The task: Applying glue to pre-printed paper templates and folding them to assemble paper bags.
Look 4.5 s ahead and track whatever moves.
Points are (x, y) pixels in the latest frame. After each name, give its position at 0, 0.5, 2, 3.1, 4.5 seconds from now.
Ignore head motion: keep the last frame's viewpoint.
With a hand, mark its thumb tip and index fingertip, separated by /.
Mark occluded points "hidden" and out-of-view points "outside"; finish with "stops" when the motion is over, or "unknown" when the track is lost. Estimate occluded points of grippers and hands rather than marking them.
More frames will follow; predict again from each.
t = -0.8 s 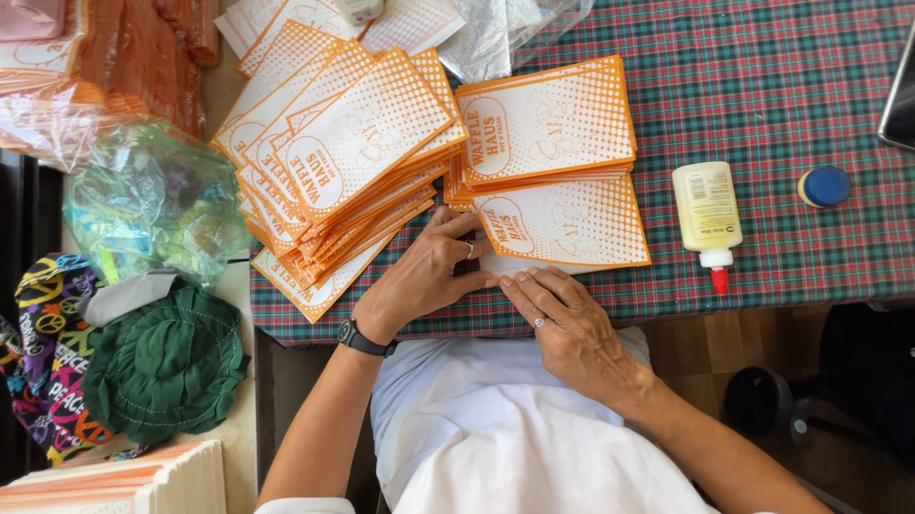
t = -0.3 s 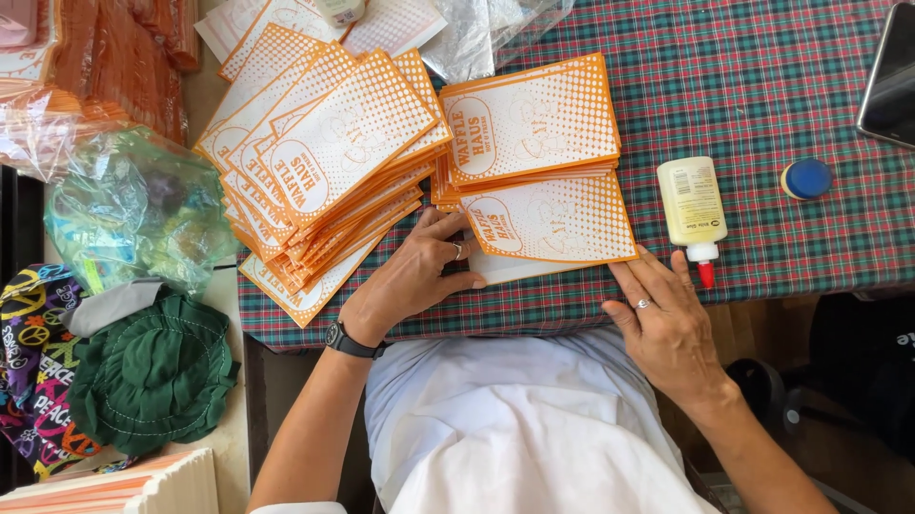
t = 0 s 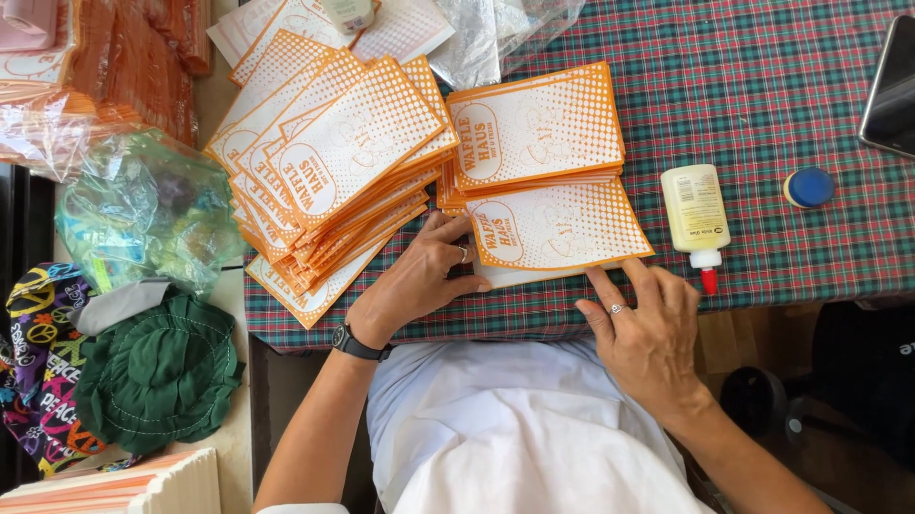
orange and white Waffle Haus paper bag template: (555, 231) (548, 232) (532, 230) (530, 237) (529, 221)
pale yellow glue bottle with red nozzle: (696, 218) (696, 218) (709, 217) (679, 201) (665, 261)
left hand: (497, 288)/(496, 252) (497, 285)/(498, 246) (573, 253)/(568, 212) (582, 267)/(558, 208) (550, 261)/(556, 211)
right hand: (581, 304)/(588, 265) (519, 313)/(514, 278) (698, 236)/(716, 199) (665, 213)/(695, 188) (655, 273)/(683, 254)

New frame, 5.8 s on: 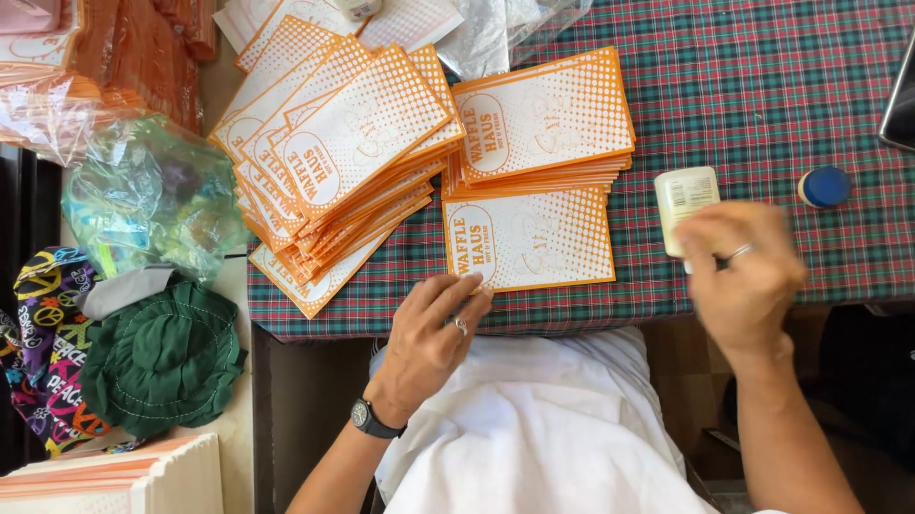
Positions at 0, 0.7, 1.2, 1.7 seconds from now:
left hand: (488, 299)/(485, 296) (481, 287)/(486, 272) (479, 290)/(480, 275) (568, 248)/(569, 213)
right hand: (682, 221)/(687, 228) (598, 273)/(587, 266) (603, 275)/(586, 219) (598, 276)/(584, 198)

